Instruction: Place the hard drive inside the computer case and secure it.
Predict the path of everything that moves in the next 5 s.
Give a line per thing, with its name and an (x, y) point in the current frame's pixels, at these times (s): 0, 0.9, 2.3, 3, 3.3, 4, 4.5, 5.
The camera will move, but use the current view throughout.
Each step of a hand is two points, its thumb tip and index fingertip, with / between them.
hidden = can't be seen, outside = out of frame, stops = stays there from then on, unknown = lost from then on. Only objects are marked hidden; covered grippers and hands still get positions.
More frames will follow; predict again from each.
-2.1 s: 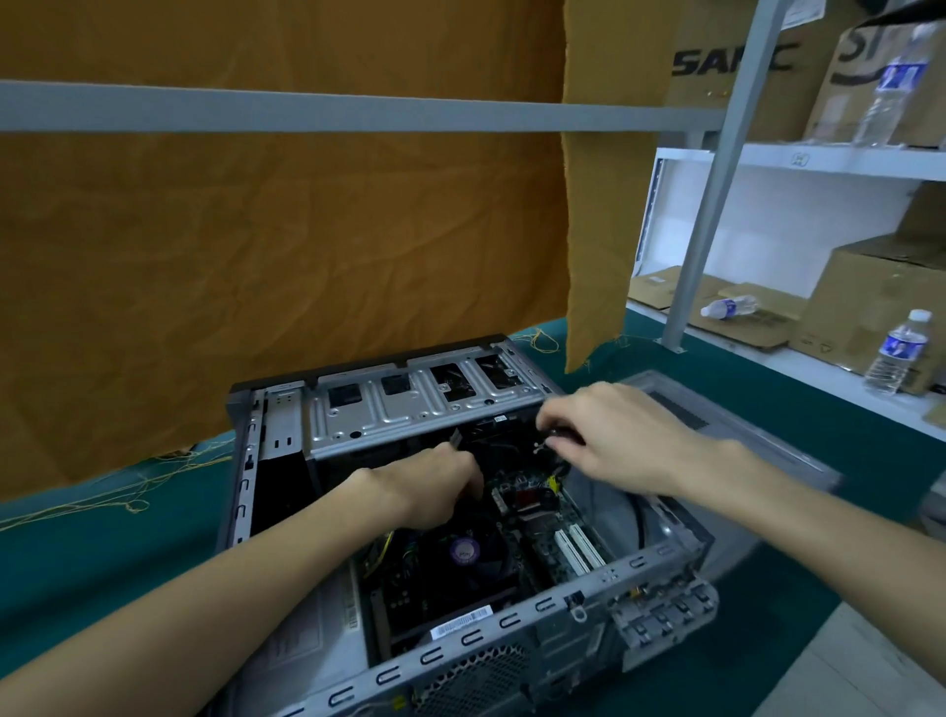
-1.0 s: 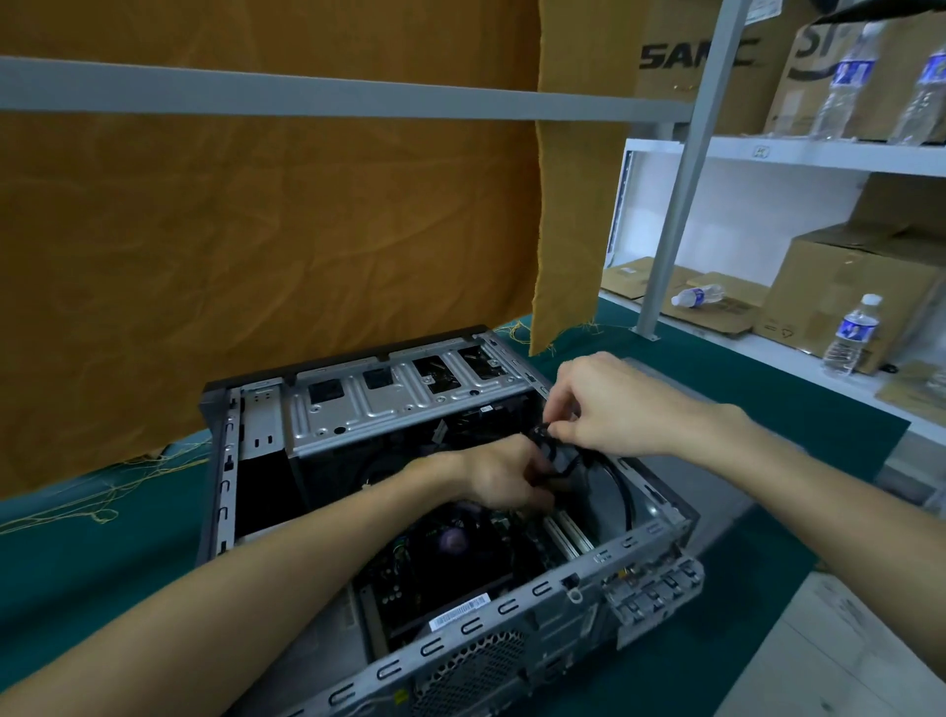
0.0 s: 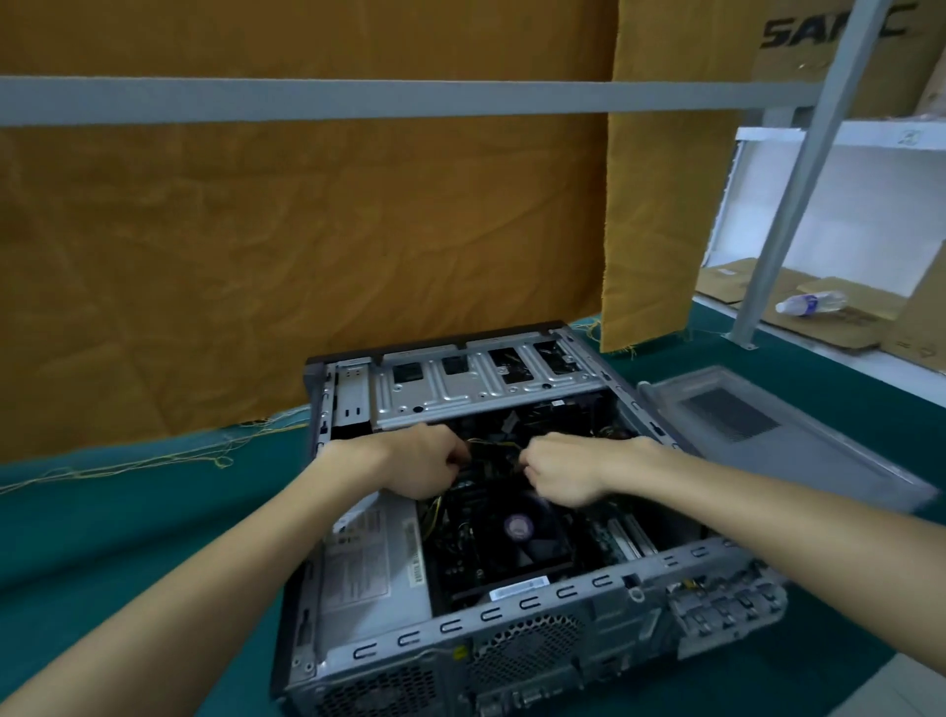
screwdriver: hidden hidden hidden hidden hidden (651, 398) (616, 376) hidden
left hand: (455, 460)/(474, 466) (466, 480)/(473, 480) (587, 403)/(567, 392) (585, 392)/(565, 392) (601, 422)/(566, 383) (600, 364)/(578, 387) (573, 389)/(577, 387) (563, 381)/(558, 392)
right hand: (539, 472)/(550, 487) (544, 480)/(534, 478) (589, 401)/(583, 383) (603, 453)/(613, 451) (607, 442)/(608, 453) (652, 406)/(657, 418) (612, 389)/(621, 409) (598, 411)/(596, 429)

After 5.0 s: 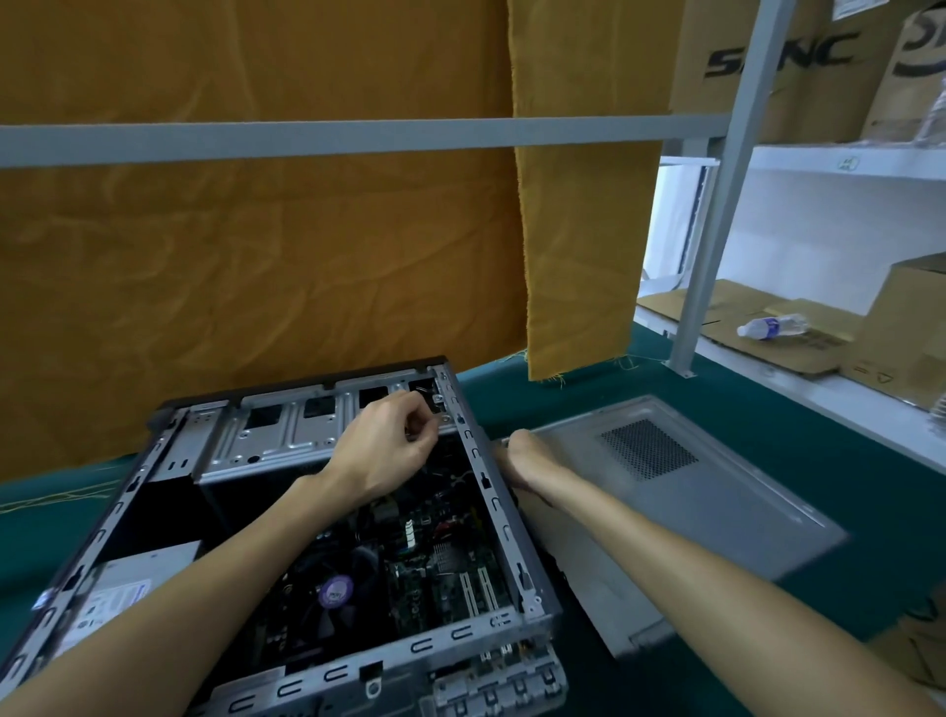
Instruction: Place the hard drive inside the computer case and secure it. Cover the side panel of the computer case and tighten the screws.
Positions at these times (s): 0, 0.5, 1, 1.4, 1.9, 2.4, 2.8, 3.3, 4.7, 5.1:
dark gray case side panel: (673, 503) (673, 503) (673, 503) (673, 503) (673, 503) (673, 503) (670, 509) (680, 494) (405, 226) (352, 206)
hinged metal expansion slot retainer: (500, 687) (500, 687) (500, 687) (500, 687) (497, 684) (502, 658) (490, 668) stops
left hand: (437, 420)/(429, 432) (437, 422)/(432, 429) (435, 421)/(433, 426) (480, 543)/(491, 553) outside/(494, 576) (478, 648)/(476, 637) (490, 452)/(482, 437) (480, 433)/(480, 421) (468, 365)/(534, 414) (349, 409)/(423, 429)
right hand: (495, 448)/(492, 467) (510, 477)/(524, 497) (514, 464)/(512, 471) (497, 609)/(493, 560) (525, 698)/(499, 567) (519, 607)/(498, 567) (544, 528)/(553, 514) (582, 558)/(577, 529) (296, 163)/(258, 199) outside

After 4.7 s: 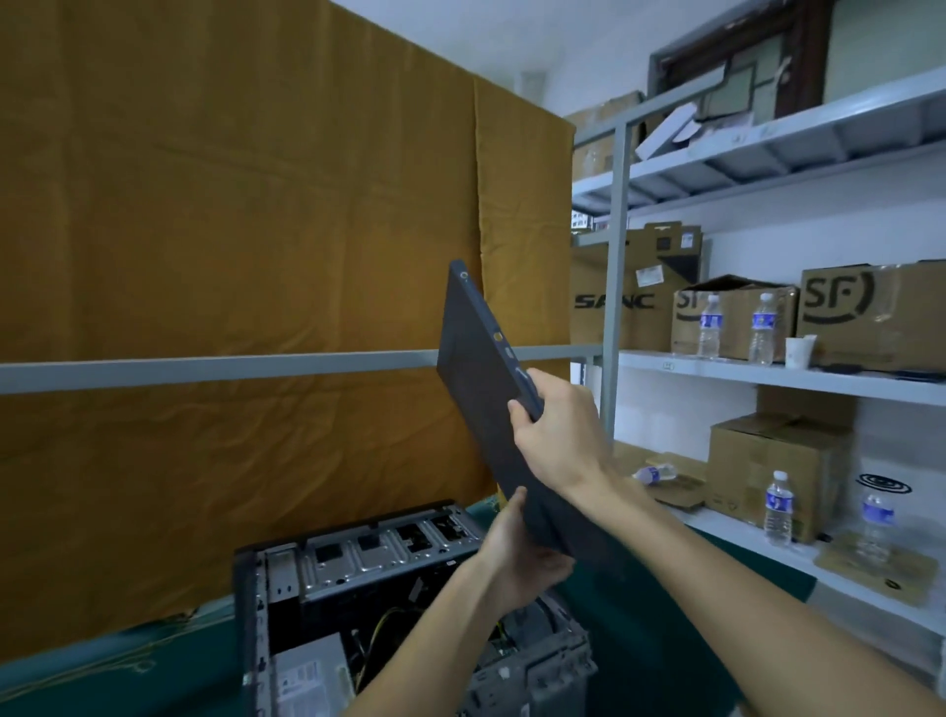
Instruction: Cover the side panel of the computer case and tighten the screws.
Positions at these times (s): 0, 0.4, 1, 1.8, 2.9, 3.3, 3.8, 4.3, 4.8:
dark gray case side panel: (500, 414) (495, 408) (474, 530) (418, 604) (408, 634) (411, 645) (420, 675) (421, 673) (427, 682)
left hand: (542, 475)/(566, 501) (492, 499)/(519, 511) (371, 570)/(346, 578) (325, 579)/(319, 582) (299, 592)/(269, 599) (298, 599)/(269, 616) (302, 621)/(265, 619) (310, 622)/(293, 640) (336, 645)/(297, 656)
right hand: (512, 400)/(516, 414) (520, 386)/(513, 396) (593, 465)/(605, 466) (531, 575)/(556, 593) (474, 551)/(502, 539) (480, 551)/(499, 535) (491, 577)/(498, 544) (480, 585)/(483, 555) (468, 605)/(492, 566)

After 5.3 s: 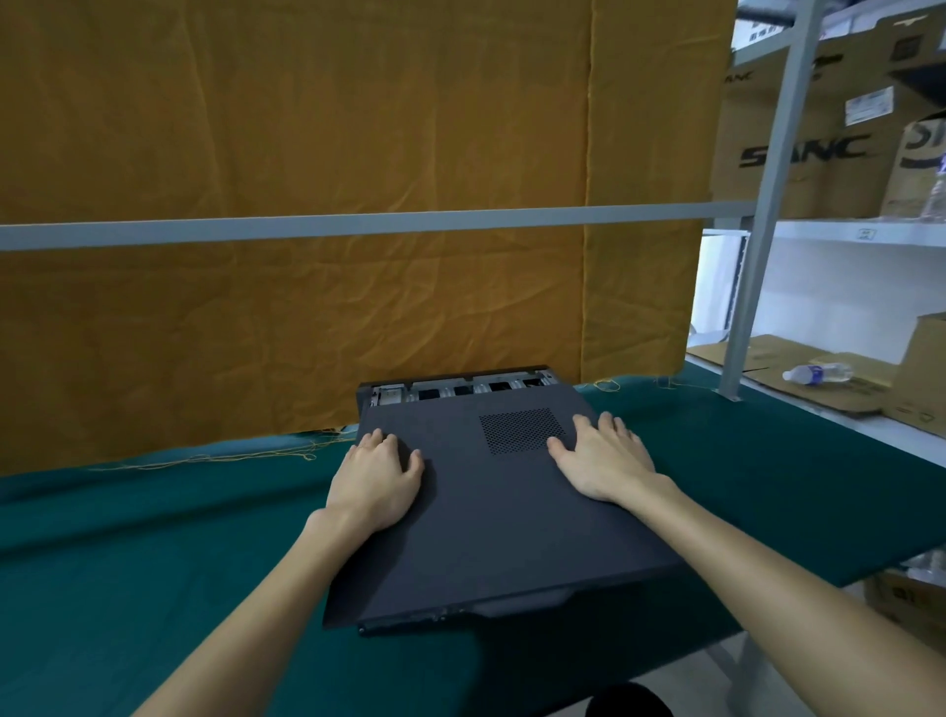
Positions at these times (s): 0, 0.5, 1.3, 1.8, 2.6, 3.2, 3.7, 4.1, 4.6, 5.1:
dark gray case side panel: (491, 495) (487, 478) (483, 471) (493, 469) (485, 449) (483, 447) (481, 449) (485, 458) (481, 458) (479, 448)
left hand: (416, 450)/(395, 458) (416, 441)/(396, 449) (408, 433)/(396, 441) (416, 429)/(402, 417) (429, 413)/(419, 402) (427, 413)/(416, 399) (424, 404)/(410, 409) (427, 396)/(413, 383) (427, 395)/(414, 382) (421, 411)/(417, 401)
right hand: (551, 437)/(581, 415) (542, 429)/(569, 408) (539, 424)/(565, 412) (565, 413)/(569, 386) (527, 403)/(548, 384) (526, 402)/(547, 383) (519, 401)/(549, 388) (517, 397)/(545, 377) stops

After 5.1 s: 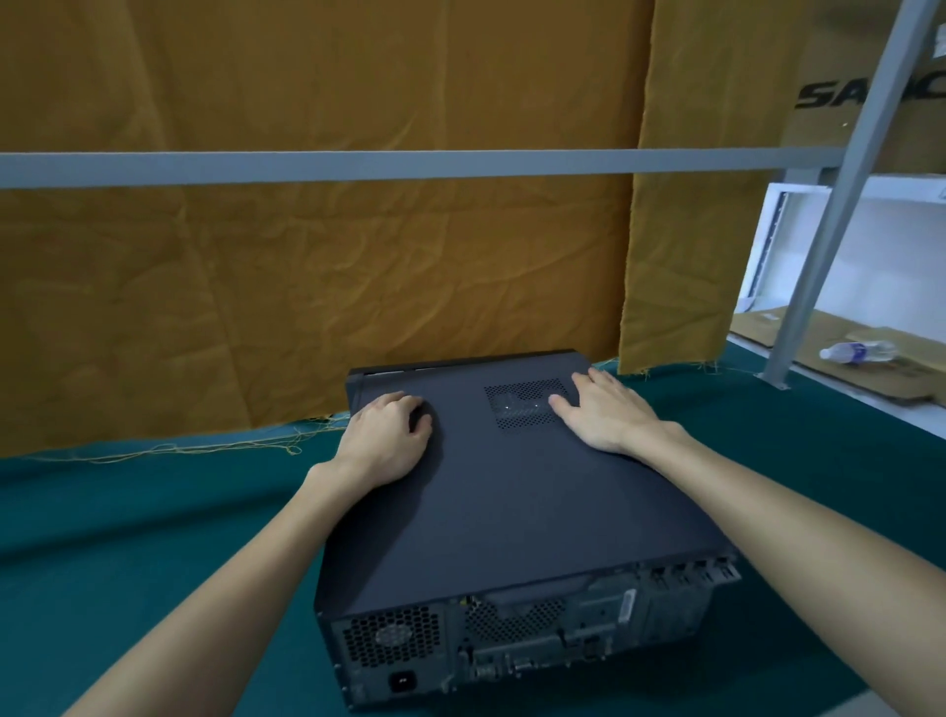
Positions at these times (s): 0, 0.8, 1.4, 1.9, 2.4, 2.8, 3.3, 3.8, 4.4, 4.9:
dark gray case side panel: (500, 466) (510, 470) (507, 479) (501, 468) (503, 475) (503, 488) (497, 461) stops
left hand: (426, 414)/(421, 399) (427, 451)/(423, 442) (437, 448)/(412, 426) (446, 434)/(423, 416) (423, 381)/(406, 370) (429, 364)/(397, 367) (359, 411)/(371, 422) (344, 443)/(357, 433) (353, 413)/(354, 408) (440, 402)/(428, 393)
right hand: (550, 393)/(576, 372) (569, 581)/(556, 498) (587, 497)/(601, 432) (578, 466)/(618, 433) (548, 384)/(576, 360) (510, 362)/(530, 353) (406, 445)/(429, 419) (357, 515)/(367, 463) (367, 384)/(379, 362) (501, 383)/(517, 363)

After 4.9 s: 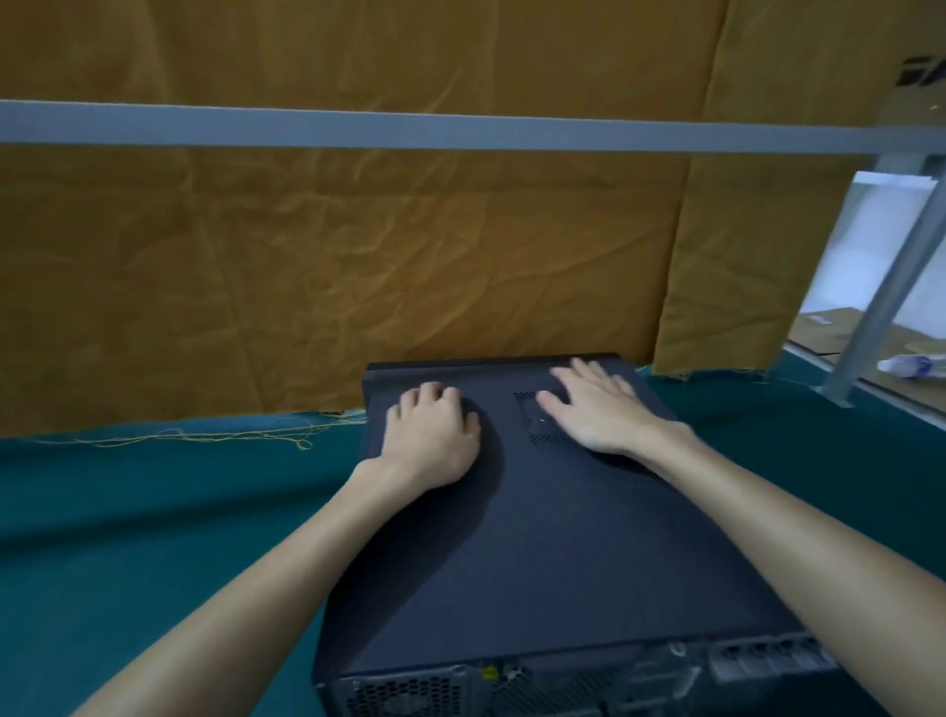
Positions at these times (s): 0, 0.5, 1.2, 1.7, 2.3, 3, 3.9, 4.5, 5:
screwdriver: hidden hidden hidden hidden hidden (667, 474) (706, 422) (666, 417) (674, 417)
left hand: (469, 410)/(455, 397) (520, 403)/(500, 383) (552, 440)/(539, 427) (573, 445)/(576, 429) (667, 422)/(677, 411) (668, 411)/(668, 401) (668, 403)/(678, 403) stops
right hand: (539, 391)/(556, 367) (587, 367)/(618, 349) (649, 484)/(667, 445) (707, 508)/(679, 499) (675, 497)/(704, 497) (659, 458)/(673, 483) (698, 446)/(701, 444) (663, 439)/(678, 440) (671, 438)/(690, 445)

